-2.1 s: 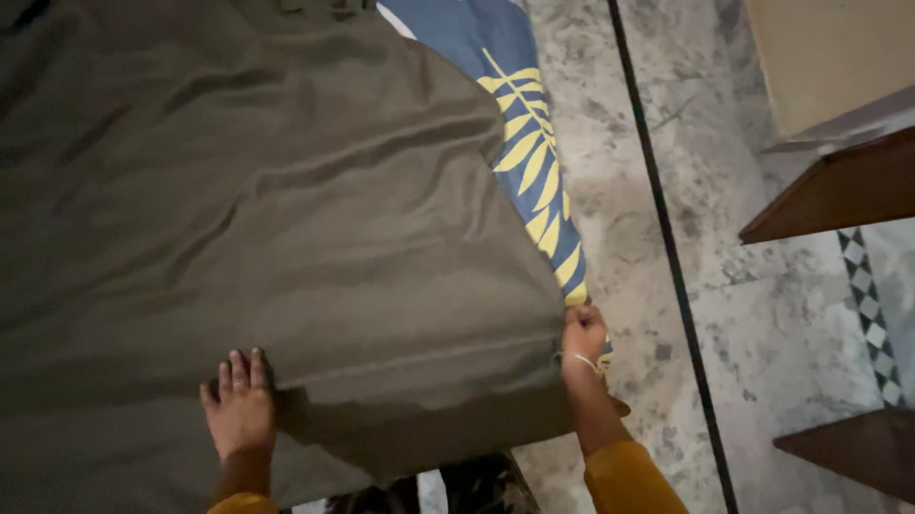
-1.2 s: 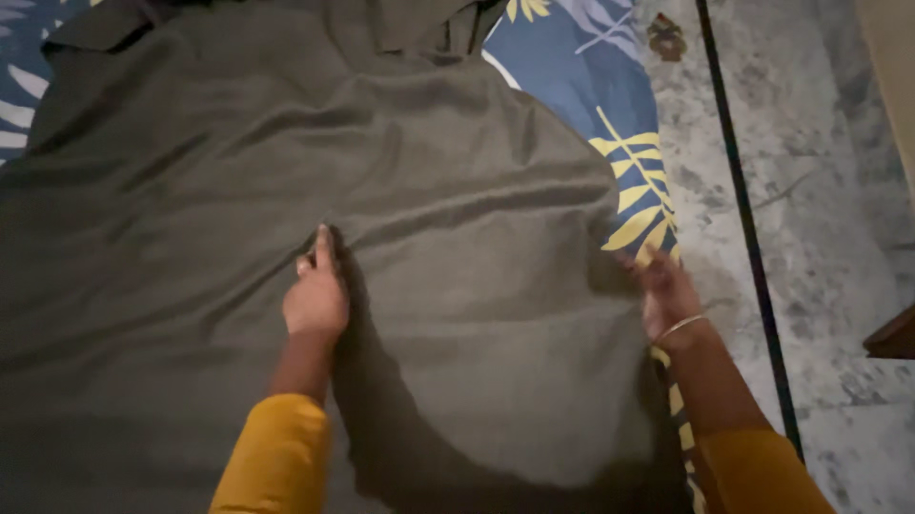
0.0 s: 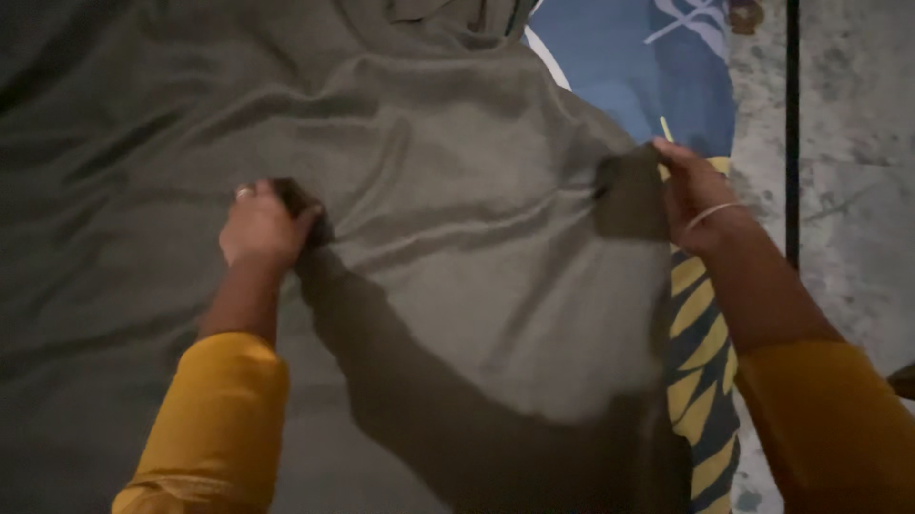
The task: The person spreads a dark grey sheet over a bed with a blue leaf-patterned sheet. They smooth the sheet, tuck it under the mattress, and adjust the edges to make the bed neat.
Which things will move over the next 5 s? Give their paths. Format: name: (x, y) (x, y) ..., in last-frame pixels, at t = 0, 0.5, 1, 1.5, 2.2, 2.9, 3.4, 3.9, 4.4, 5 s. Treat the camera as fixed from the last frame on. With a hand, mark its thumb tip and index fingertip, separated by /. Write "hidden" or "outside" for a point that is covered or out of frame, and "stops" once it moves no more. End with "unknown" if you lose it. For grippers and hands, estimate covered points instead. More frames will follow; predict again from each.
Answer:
dark grey sheet: (307, 250) (299, 243) (303, 241) (306, 243) (328, 243) (321, 252) (311, 257) (299, 252) (307, 257) (316, 241)
left hand: (314, 206)/(275, 189) (239, 179)/(210, 182) (296, 185)/(277, 183) (322, 184)/(279, 142) (284, 288)/(247, 261) (369, 351)/(345, 316) (364, 359)/(340, 331) (308, 247)/(320, 196) (312, 216)/(317, 215) (313, 228)/(309, 222)
right hand: (650, 142)/(637, 159) (690, 171)/(689, 149) (596, 188)/(622, 186) (633, 156)/(654, 132) (647, 269)/(661, 273) (644, 332)/(660, 338) (670, 349)/(679, 348) (632, 225)/(621, 200) (635, 221)/(633, 217) (666, 228)/(678, 228)

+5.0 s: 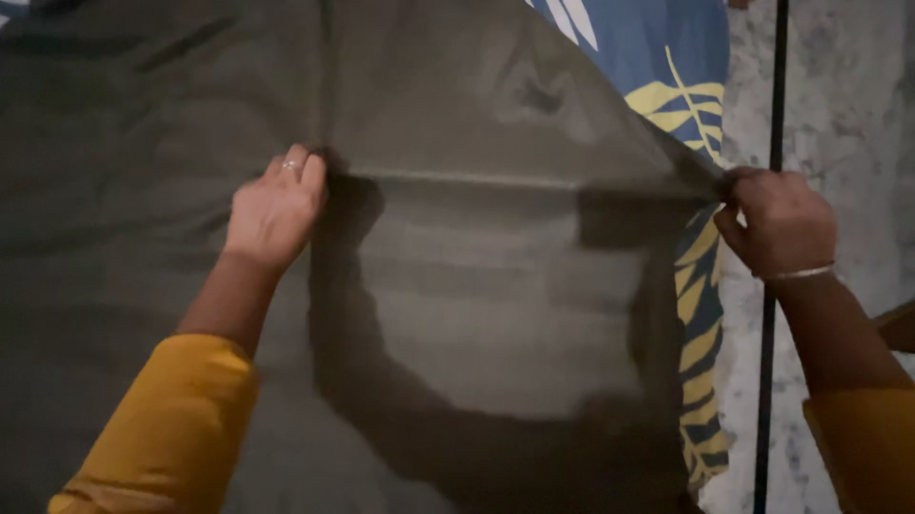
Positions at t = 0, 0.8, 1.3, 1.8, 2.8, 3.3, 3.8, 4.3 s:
dark grey sheet: (322, 200) (309, 185) (309, 184) (300, 179) (331, 215) (317, 326) (257, 367) (194, 320)
left hand: (318, 184)/(312, 177) (296, 280)/(282, 276) (313, 282)/(315, 270) (308, 284)/(308, 275) (425, 306)/(398, 290) (352, 445)/(309, 399) (129, 512)/(101, 461) outside
right hand: (721, 203)/(736, 205) (651, 338)/(661, 345) (650, 229)/(653, 227) (664, 207)/(663, 213) (515, 328)/(532, 287) (361, 461)/(354, 396) outside/(108, 469) outside

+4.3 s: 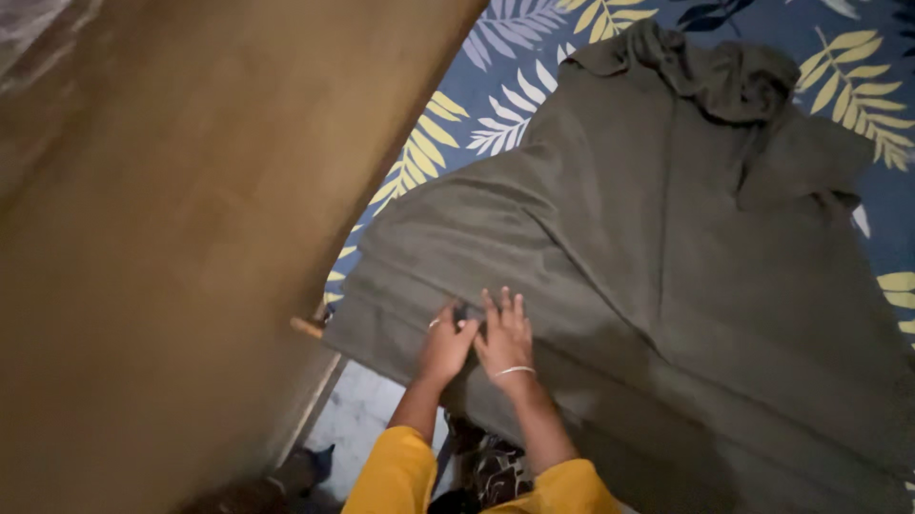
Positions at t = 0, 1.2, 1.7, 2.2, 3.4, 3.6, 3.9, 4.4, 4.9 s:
dark grey sheet: (629, 271) (648, 222) (631, 197) (623, 190) (591, 208) (585, 210) (588, 222) (600, 231) (597, 213)
left hand: (475, 323)/(457, 303) (488, 154)/(488, 167) (439, 106)/(438, 99) (421, 115)/(419, 124) (429, 198)/(443, 165) (410, 150)/(425, 146) (384, 143)/(381, 143) (431, 166)/(409, 154) (397, 169)/(389, 170)
right hand: (473, 334)/(489, 294) (523, 224)/(545, 189) (533, 193)/(556, 178) (554, 189)/(561, 188) (450, 218)/(456, 178) (419, 191)/(419, 156) (385, 192)/(383, 160) (550, 259)/(562, 244) (557, 243)/(564, 237)

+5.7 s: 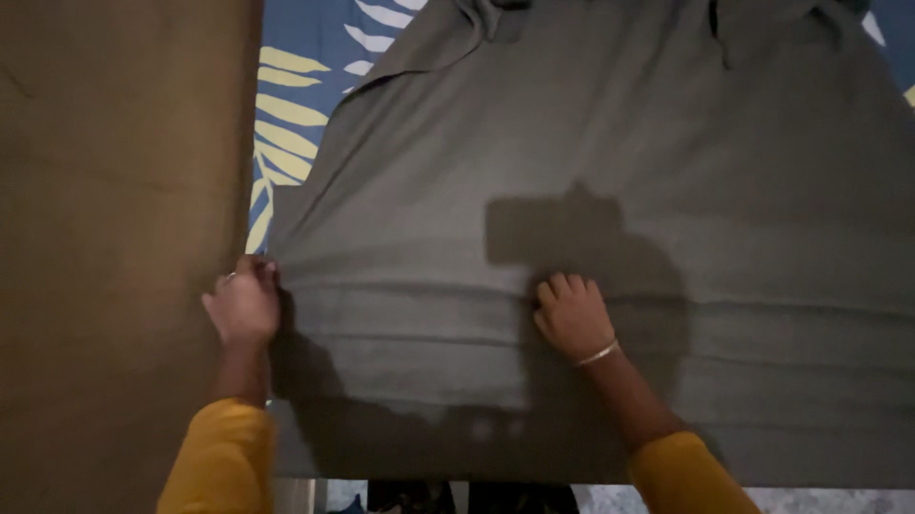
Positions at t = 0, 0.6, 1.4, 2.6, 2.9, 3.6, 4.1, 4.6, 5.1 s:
dark grey sheet: (608, 221) (589, 232) (602, 234) (573, 200) (593, 221) (586, 248) (602, 252) (641, 236) (726, 216)
left hand: (268, 266)/(261, 267) (430, 287)/(422, 244) (305, 117)/(307, 116) (273, 131)/(260, 140) (283, 139)/(253, 119) (446, 274)/(405, 232) (553, 314)/(564, 277) (652, 306)/(662, 270) (686, 308)/(701, 269)
right hand: (538, 312)/(545, 296) (534, 290)/(566, 250) (323, 339)/(322, 315) (279, 290)/(289, 284) (286, 309)/(286, 286) (665, 283)/(710, 253) (788, 333)/(809, 300) (838, 305)/(848, 269) outside

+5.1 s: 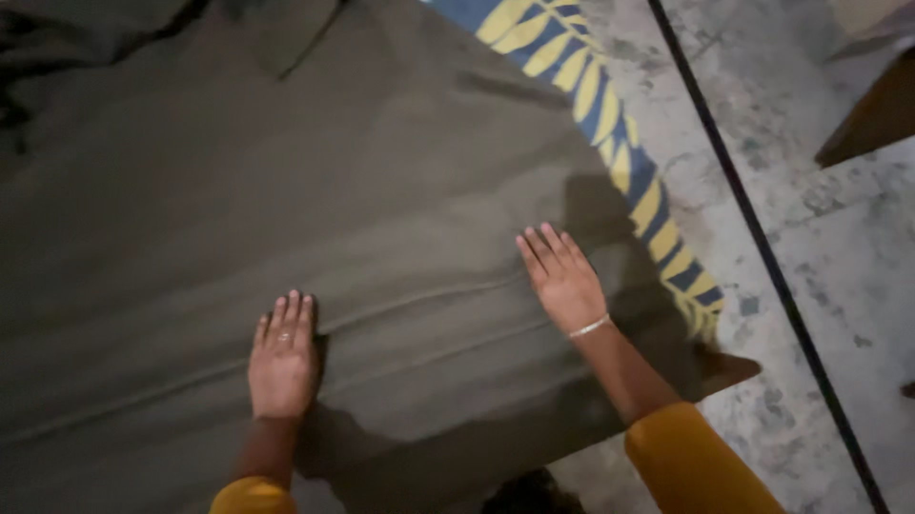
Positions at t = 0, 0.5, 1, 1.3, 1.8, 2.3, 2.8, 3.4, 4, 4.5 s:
dark grey sheet: (293, 243) (300, 216) (269, 226) (271, 224) (288, 229) (290, 222) (299, 224) (184, 282) (263, 336) (282, 380)
left hand: (316, 333)/(306, 296) (378, 304)/(377, 270) (414, 293)/(409, 266) (445, 286)/(439, 252) (436, 270)/(434, 236) (472, 281)/(469, 243) (501, 276)/(475, 241) (465, 326)/(433, 283) (555, 272)/(509, 228) (636, 316)/(592, 316)
right hand: (537, 273)/(524, 240) (587, 259)/(572, 227) (529, 204)/(538, 164) (570, 205)/(603, 177) (616, 196)/(621, 194) (643, 221)/(666, 209) (611, 265)/(637, 232) (448, 345)/(460, 284) (590, 296)/(574, 233) (617, 292)/(601, 267)

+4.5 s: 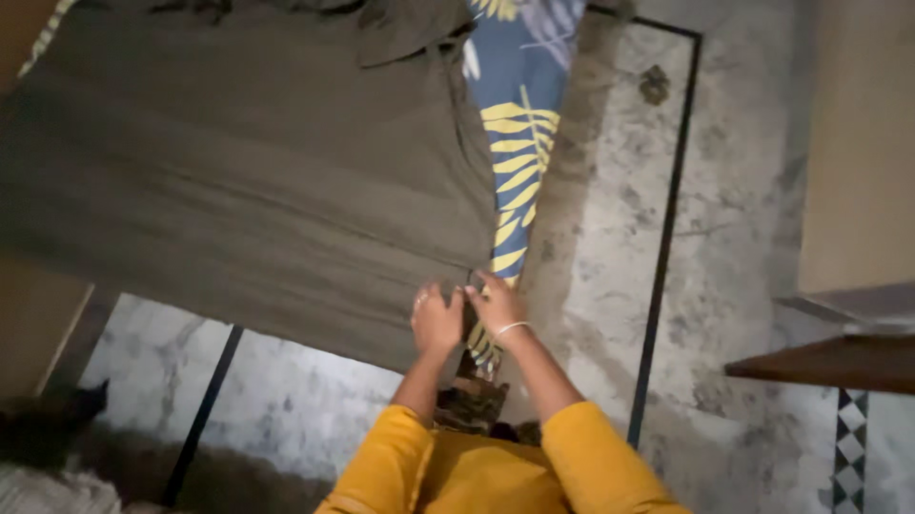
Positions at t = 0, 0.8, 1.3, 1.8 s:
dark grey sheet: (243, 171) (328, 233) (295, 242) (296, 227)
left hand: (458, 293)/(440, 281) (440, 314)/(429, 305) (401, 314)/(391, 305) (420, 325)/(409, 318)
right hand: (475, 292)/(479, 273) (449, 298)/(453, 300) (431, 288)/(421, 280) (453, 266)/(443, 258)

